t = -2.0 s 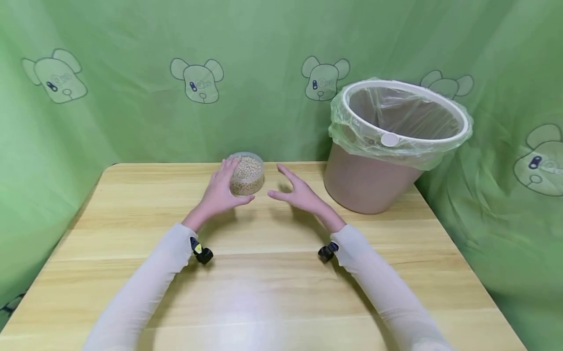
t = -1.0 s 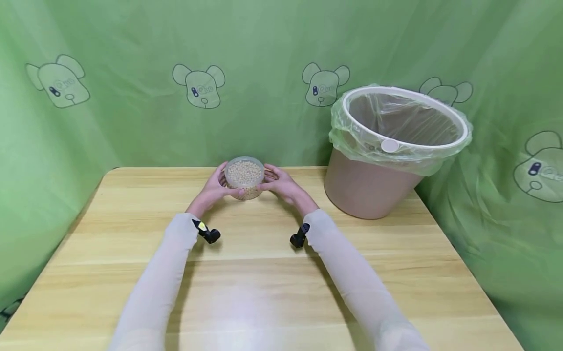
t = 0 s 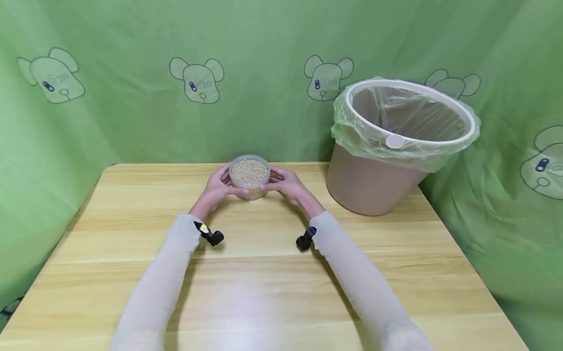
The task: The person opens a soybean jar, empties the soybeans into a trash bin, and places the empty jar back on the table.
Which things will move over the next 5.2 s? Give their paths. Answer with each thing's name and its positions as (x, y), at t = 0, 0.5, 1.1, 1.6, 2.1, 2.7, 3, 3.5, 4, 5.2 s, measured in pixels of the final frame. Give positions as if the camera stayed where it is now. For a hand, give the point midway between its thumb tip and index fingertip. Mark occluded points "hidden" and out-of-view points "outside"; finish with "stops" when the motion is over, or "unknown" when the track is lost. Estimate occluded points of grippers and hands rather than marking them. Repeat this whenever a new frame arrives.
clear plastic jar: (250, 179) (257, 180) (265, 173) (270, 161) (267, 157) (274, 157) (273, 159) stops
round translucent lid: (250, 171) (257, 170) (266, 162) (271, 152) (267, 146) (275, 148) (275, 151) stops
dried soybeans: (250, 175) (257, 175) (265, 167) (270, 157) (267, 151) (274, 152) (273, 155) stops
left hand: (256, 176) (262, 175) (264, 163) (262, 151) (273, 157) (282, 159) stops
right hand: (278, 176) (287, 177) (298, 171) (302, 164) (299, 155) (292, 149) (293, 151) (286, 153) stops

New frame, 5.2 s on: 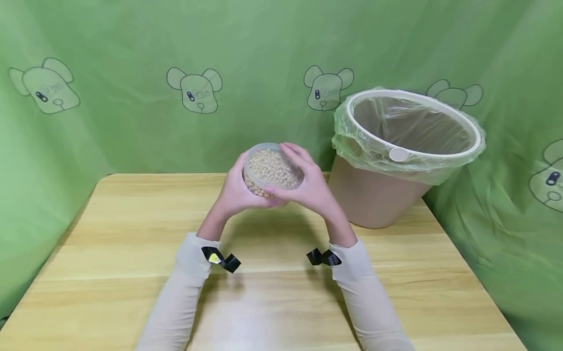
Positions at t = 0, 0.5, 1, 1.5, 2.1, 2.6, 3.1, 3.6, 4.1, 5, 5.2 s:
clear plastic jar: (270, 174) (269, 173) (270, 184) (243, 164) (232, 157) (238, 160) stops
round translucent lid: (274, 167) (274, 166) (280, 166) (293, 157) (286, 179) (291, 193) (291, 203) (292, 208) stops
dried soybeans: (271, 171) (269, 170) (270, 180) (243, 160) (232, 153) (238, 156) stops
left hand: (282, 173) (284, 173) (284, 177) (255, 159) (243, 153) (248, 155) stops
right hand: (288, 167) (290, 164) (295, 165) (306, 158) (301, 178) (304, 192) (305, 200) (304, 205) (307, 210) (365, 142) (389, 140)

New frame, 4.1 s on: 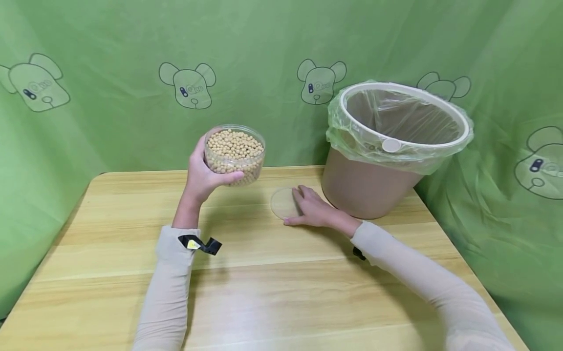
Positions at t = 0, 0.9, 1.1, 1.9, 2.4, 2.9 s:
clear plastic jar: (235, 155) (233, 155) (233, 156) (257, 148) (285, 108) (306, 91)
dried soybeans: (235, 152) (233, 152) (233, 153) (257, 145) (284, 105) (305, 89)
left hand: (245, 151) (244, 151) (244, 151) (269, 142) (298, 101) (322, 86)
right hand: (302, 204) (359, 134) (382, 132) (395, 135) stops

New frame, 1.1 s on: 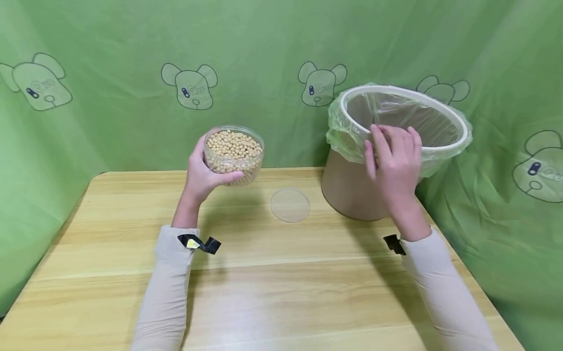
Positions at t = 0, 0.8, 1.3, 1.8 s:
clear plastic jar: (234, 156) (258, 149) (286, 109) (307, 93)
dried soybeans: (234, 153) (258, 146) (285, 106) (307, 91)
left hand: (245, 151) (270, 143) (299, 103) (323, 88)
right hand: (382, 134) (394, 137) stops

